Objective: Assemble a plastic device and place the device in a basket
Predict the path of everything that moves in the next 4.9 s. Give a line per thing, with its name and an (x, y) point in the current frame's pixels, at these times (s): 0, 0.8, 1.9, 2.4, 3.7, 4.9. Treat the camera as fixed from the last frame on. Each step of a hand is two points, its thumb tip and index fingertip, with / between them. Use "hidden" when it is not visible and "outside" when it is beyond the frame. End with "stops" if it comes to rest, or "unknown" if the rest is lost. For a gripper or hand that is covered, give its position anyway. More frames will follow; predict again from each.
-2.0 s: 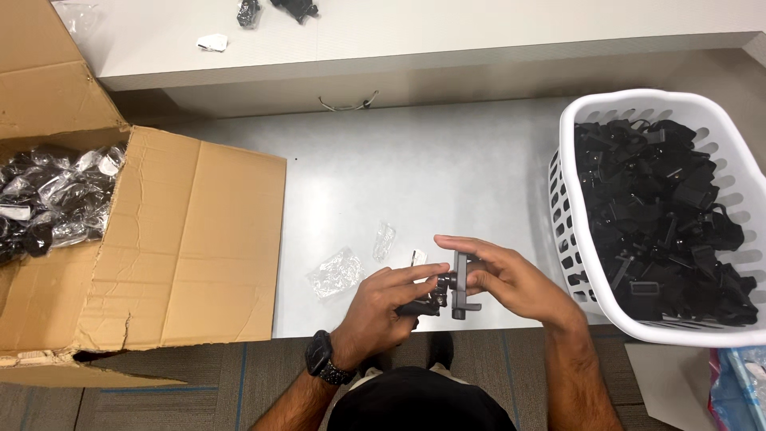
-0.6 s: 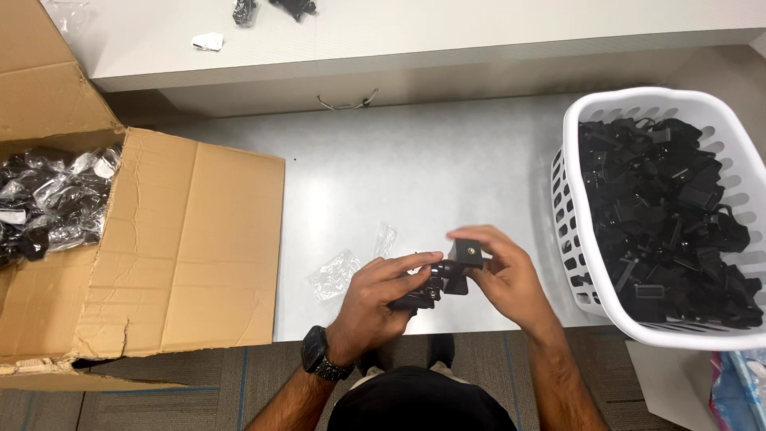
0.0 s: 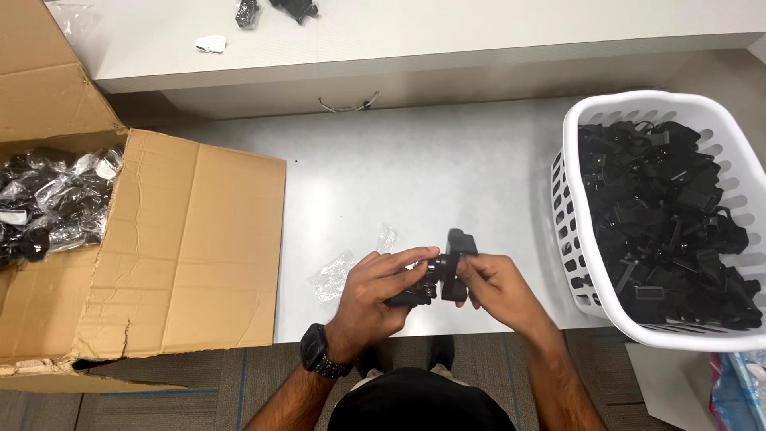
black head strap with phone clamp: (438, 273) (441, 282) (443, 270) (437, 282) (421, 280) (416, 265)
left hand: (415, 288)/(433, 265) (430, 291)/(439, 274) (436, 277)/(420, 247) (440, 269)/(445, 295) (440, 300)/(434, 252) (437, 280)/(419, 263)
right hand: (455, 261)/(438, 276) (455, 268)/(442, 243) (467, 267)/(461, 241) (456, 283)/(446, 254) (449, 304)/(438, 273) (462, 243)/(438, 271)

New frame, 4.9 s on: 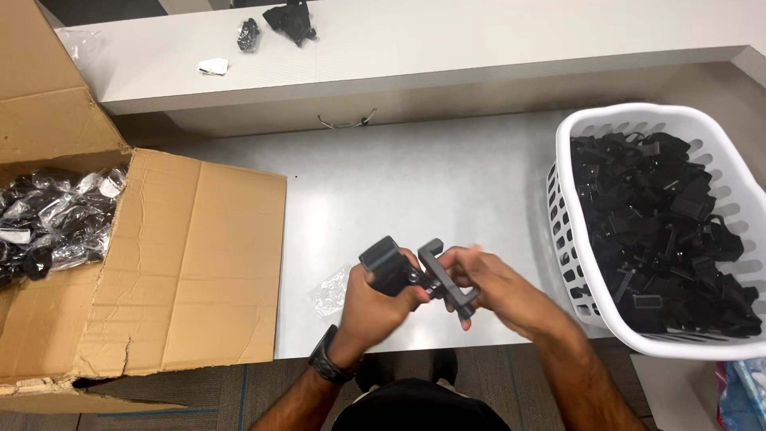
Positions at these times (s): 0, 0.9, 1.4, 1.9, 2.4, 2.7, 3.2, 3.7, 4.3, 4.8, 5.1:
black head strap with phone clamp: (414, 277) (414, 286) (415, 282) (409, 288) (410, 281) (421, 273) (445, 269) (467, 276) (519, 277) (596, 302) (644, 250)
left hand: (434, 291)/(417, 274) (425, 293)/(423, 286) (434, 284)/(425, 277) (410, 254)/(418, 276) (400, 300)/(390, 299) (383, 324)/(391, 284) (425, 304)/(426, 268) (394, 310)/(396, 288) (471, 283)/(478, 255) (589, 279)/(590, 269) (564, 282)/(550, 253)
right hand: (458, 254)/(435, 282) (442, 306)/(438, 283) (438, 256)/(429, 281) (452, 256)/(418, 259) (450, 261)/(433, 275) (480, 260)/(456, 264) (508, 251)/(473, 246) (549, 266)/(511, 251) (576, 312)/(561, 274) (569, 330)/(596, 321) (624, 264)/(637, 255)

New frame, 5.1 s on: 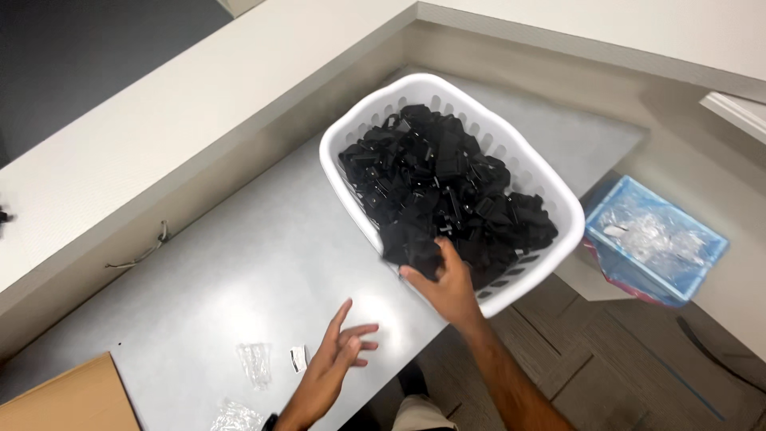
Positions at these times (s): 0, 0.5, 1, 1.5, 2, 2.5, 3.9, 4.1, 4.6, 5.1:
black head strap with phone clamp: (414, 245) (401, 186) hidden hidden hidden hidden hidden hidden hidden hidden
large clear plastic wrapper: (237, 419) (237, 419) (237, 419) (237, 419) (237, 419) outside (234, 421) (279, 392) (347, 386) outside
small clear plastic wrapper: (255, 363) (255, 363) (255, 363) (255, 363) (255, 363) (255, 363) outside (278, 421) (340, 399) outside
small white label: (298, 358) (298, 358) (298, 358) (298, 358) (298, 358) (311, 363) (247, 428) (276, 406) (357, 427) outside
left hand: (352, 339)/(346, 300) (335, 352)/(326, 324) (344, 358)/(335, 337) (327, 377)/(326, 352) outside (256, 404)/(249, 418) (249, 421)/(247, 415) (259, 415)/(264, 407) outside/(346, 429) outside
right hand: (403, 272)/(415, 251) (386, 196)/(393, 176) (434, 167)/(438, 146) (408, 210)/(411, 196) (310, 359)/(300, 349) (311, 367)/(315, 357) outside/(240, 423) (272, 406)/(283, 395) (358, 390)/(361, 383) outside

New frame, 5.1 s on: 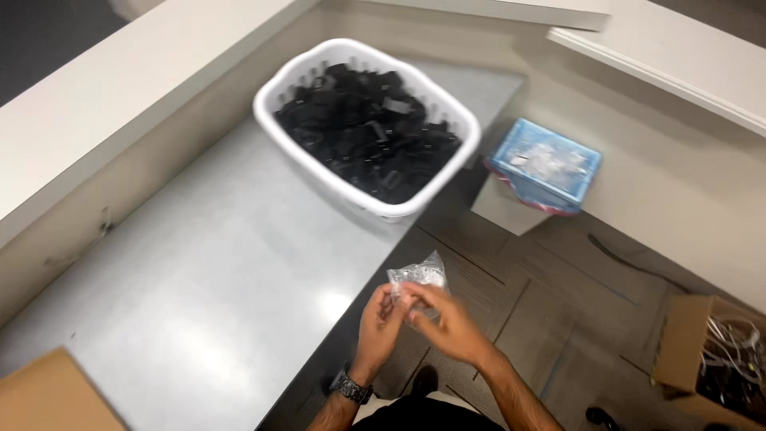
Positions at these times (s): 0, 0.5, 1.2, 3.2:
large clear plastic wrapper: (418, 278) (516, 273) (555, 211) hidden
small clear plastic wrapper: (418, 280) (525, 273) (560, 205) hidden
small white label: (425, 277) (524, 272) (551, 217) hidden
left hand: (410, 300)/(412, 291) (493, 265)/(504, 258) (489, 178)/(489, 160) unknown
right hand: (412, 310)/(403, 286) (500, 288)/(537, 240) (559, 208)/(551, 199) (529, 173)/(529, 169)

